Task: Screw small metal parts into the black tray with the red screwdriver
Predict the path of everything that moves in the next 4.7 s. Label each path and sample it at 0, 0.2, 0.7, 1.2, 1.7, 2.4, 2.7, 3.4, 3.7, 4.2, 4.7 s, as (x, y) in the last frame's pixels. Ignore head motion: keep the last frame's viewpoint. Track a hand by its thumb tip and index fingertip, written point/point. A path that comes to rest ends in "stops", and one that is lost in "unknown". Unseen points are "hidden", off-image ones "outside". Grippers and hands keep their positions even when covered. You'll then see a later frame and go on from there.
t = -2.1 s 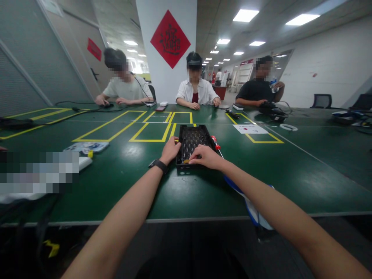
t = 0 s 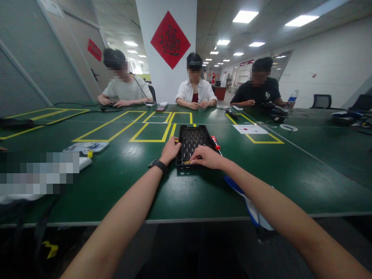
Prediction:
right hand: (191, 164)/(190, 163) (191, 163)/(191, 164) (191, 163)/(190, 163) (191, 163)/(190, 162) (192, 163)/(192, 163) (192, 163)/(192, 163) (193, 149)/(192, 152) (185, 138)/(186, 137) (185, 142)/(186, 140) (185, 155)/(184, 156) unknown

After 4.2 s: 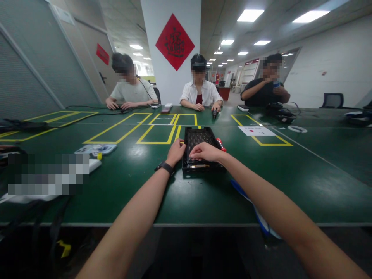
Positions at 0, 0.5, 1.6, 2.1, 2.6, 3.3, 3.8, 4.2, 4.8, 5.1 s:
red and black screwdriver: (221, 145) (221, 145) (225, 150) (225, 142) (216, 130) (211, 127) (215, 131) (212, 129) stops
left hand: (184, 145)/(185, 142) (184, 144)/(185, 142) (187, 148)/(188, 142) (188, 150)/(189, 144) (201, 150)/(198, 151) (200, 151)/(197, 152) (200, 153)/(198, 152) stops

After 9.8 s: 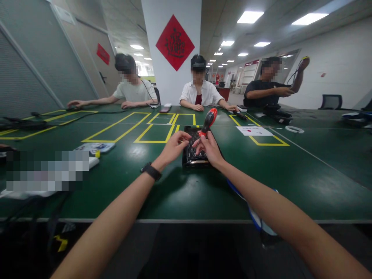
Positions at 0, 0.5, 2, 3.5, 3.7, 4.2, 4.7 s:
left hand: (191, 143)/(192, 141) (198, 153)/(197, 153) (198, 154)/(197, 155) (196, 152)/(196, 155) (197, 153)/(197, 152) (198, 154)/(195, 154) (196, 150)/(196, 154)

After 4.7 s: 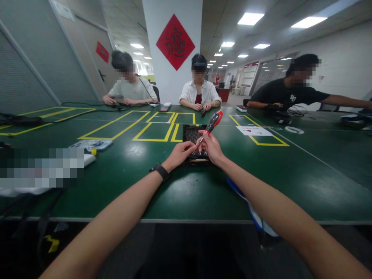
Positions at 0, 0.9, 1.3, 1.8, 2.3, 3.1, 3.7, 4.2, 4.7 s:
red and black screwdriver: (210, 126) (220, 141) (222, 144) (217, 139) stops
left hand: (197, 148)/(196, 151) (184, 144)/(184, 138) (183, 143)/(184, 137) (183, 143)/(187, 143) stops

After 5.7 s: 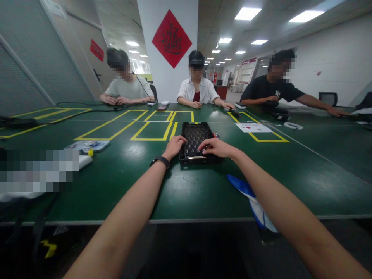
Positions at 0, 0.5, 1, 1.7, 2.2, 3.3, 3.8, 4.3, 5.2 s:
red and black screwdriver: (216, 136) (219, 142) (219, 121) (212, 118) (209, 117) (213, 117) (207, 116) (211, 120) (212, 118)
left hand: (182, 141)/(186, 142) (182, 141)/(186, 142) (182, 141)/(185, 141) (206, 148)/(204, 149) stops
right hand: (203, 151)/(200, 149) (218, 146)/(223, 148) (218, 123)/(213, 130) (205, 130)/(203, 133) (205, 131)/(203, 133) (207, 130)/(203, 132) (204, 132)/(203, 133) (206, 131)/(199, 131) (203, 134)/(205, 133)

